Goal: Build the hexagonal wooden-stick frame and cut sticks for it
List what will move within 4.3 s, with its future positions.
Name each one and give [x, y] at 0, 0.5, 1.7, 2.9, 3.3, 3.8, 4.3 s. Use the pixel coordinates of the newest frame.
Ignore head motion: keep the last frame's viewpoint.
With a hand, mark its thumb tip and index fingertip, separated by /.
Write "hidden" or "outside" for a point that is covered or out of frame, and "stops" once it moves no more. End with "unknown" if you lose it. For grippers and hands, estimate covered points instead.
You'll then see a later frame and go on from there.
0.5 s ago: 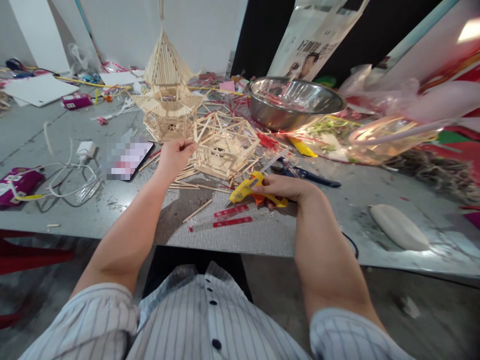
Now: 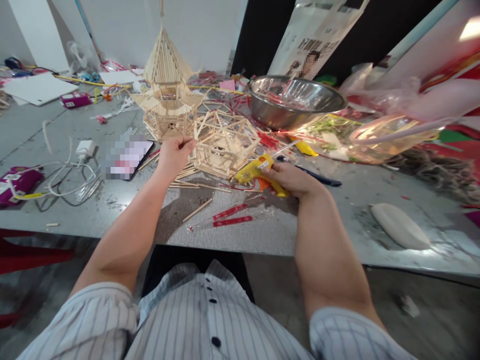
yellow hot glue gun: [259, 169] [274, 171] hidden [273, 179] stops
thin wooden stick: [203, 144] hidden [205, 140] [215, 137] [207, 137] stops
right hand: [254, 170]/[262, 182] [267, 163]/[276, 179] unknown

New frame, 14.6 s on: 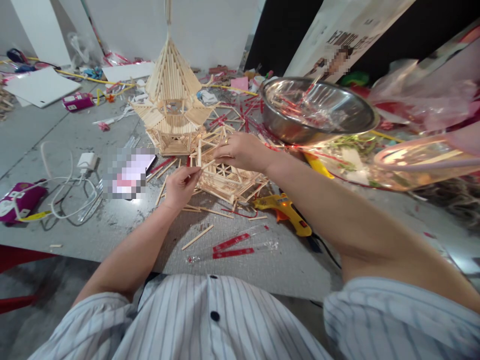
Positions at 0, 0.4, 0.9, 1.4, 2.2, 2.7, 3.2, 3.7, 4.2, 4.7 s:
thin wooden stick: [209, 163] [210, 162] [209, 163] [209, 163] [209, 162] [209, 162] [209, 163] [209, 163] [209, 158] [216, 152]
left hand: [200, 172]/[201, 171] [199, 172]/[201, 172] [200, 173]/[200, 171] [199, 172]/[200, 171] [200, 172]/[201, 171] [200, 172]/[201, 172] [199, 173]/[201, 172] [200, 173]/[201, 171] [205, 157]/[203, 159] [208, 156]/[203, 157]
right hand: [215, 160]/[213, 161] [220, 155]/[216, 156] [215, 159]/[215, 160] [214, 159]/[214, 161] [215, 159]/[215, 161] [214, 159]/[214, 160] [214, 159]/[215, 162] [214, 158]/[215, 161] [214, 158]/[215, 161] [223, 148]/[217, 147]

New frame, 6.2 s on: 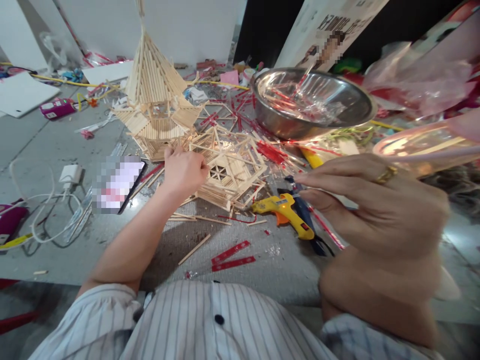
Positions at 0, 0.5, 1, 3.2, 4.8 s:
thin wooden stick: [212, 158] [213, 159] [213, 159] [213, 160] [205, 165]
left hand: [203, 166]/[201, 173] [202, 167]/[201, 174] [202, 166]/[202, 173] [210, 163]/[204, 163] [195, 180]/[199, 158]

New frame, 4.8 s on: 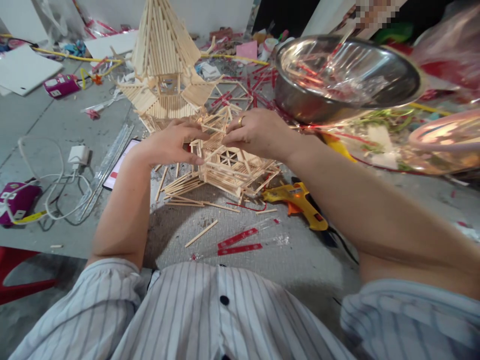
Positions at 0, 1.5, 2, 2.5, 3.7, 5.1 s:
left hand: [204, 164]/[209, 140] [203, 161]/[202, 150] [204, 160]/[203, 150] [207, 158]/[204, 149] [206, 158]/[205, 147] [217, 146]/[216, 150]

